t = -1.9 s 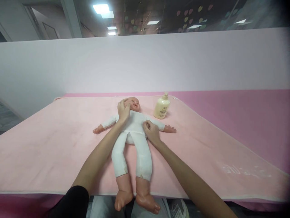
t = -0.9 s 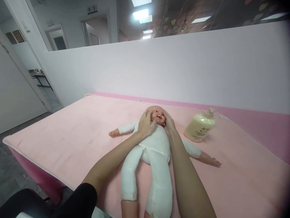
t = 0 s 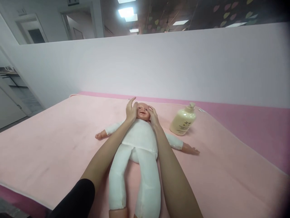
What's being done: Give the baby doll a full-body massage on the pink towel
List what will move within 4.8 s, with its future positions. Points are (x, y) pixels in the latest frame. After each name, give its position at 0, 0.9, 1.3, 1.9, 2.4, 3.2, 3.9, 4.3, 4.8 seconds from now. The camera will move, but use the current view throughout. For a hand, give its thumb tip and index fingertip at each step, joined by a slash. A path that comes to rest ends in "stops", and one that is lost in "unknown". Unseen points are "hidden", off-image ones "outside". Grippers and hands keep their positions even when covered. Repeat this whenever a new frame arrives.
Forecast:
left hand: (136, 103)/(137, 98) (141, 105)/(143, 101) (136, 105)/(141, 102) (141, 105)/(142, 102) (141, 105)/(142, 102) (136, 106)/(141, 102) (140, 117)/(135, 105) stops
right hand: (147, 108)/(148, 105) (146, 106)/(147, 104) (147, 106)/(147, 104) (146, 106)/(146, 104) (146, 107)/(146, 105) (149, 110)/(149, 106) (142, 119)/(148, 109) (144, 117)/(148, 109) (141, 117)/(148, 108)

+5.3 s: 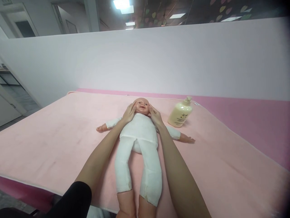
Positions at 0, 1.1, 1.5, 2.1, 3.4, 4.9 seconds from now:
left hand: (136, 106)/(136, 101) (136, 106)/(136, 101) (139, 108)/(136, 100) (140, 109)/(136, 100) (140, 109)/(137, 100) (179, 90)/(194, 100)

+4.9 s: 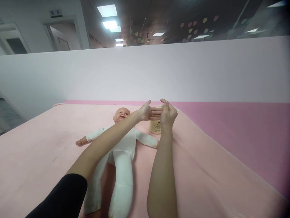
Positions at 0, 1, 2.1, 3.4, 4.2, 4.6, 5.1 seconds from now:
left hand: (151, 101)/(165, 109) (153, 107)/(164, 109) (126, 149)/(133, 141) (111, 133)/(113, 127) (111, 137)/(115, 134) (119, 147)/(128, 142) (119, 133)/(117, 124)
right hand: (169, 102)/(162, 100) (167, 107)/(159, 107) (192, 102)/(174, 102) (110, 145)/(108, 139) (121, 133)/(130, 127) (132, 132)/(131, 128) (124, 135)/(121, 133)

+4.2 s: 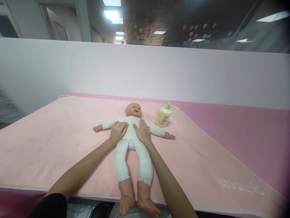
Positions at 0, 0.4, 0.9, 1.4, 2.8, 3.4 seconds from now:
left hand: (126, 127)/(129, 125) (136, 135)/(141, 132) (132, 124)/(128, 116) (124, 122)/(125, 118) (131, 124)/(130, 118) (127, 131)/(132, 127)
right hand: (134, 124)/(140, 119) (143, 123)/(141, 121) (139, 125)/(135, 124) (129, 129)/(125, 126) (134, 134)/(129, 135) (135, 125)/(137, 120)

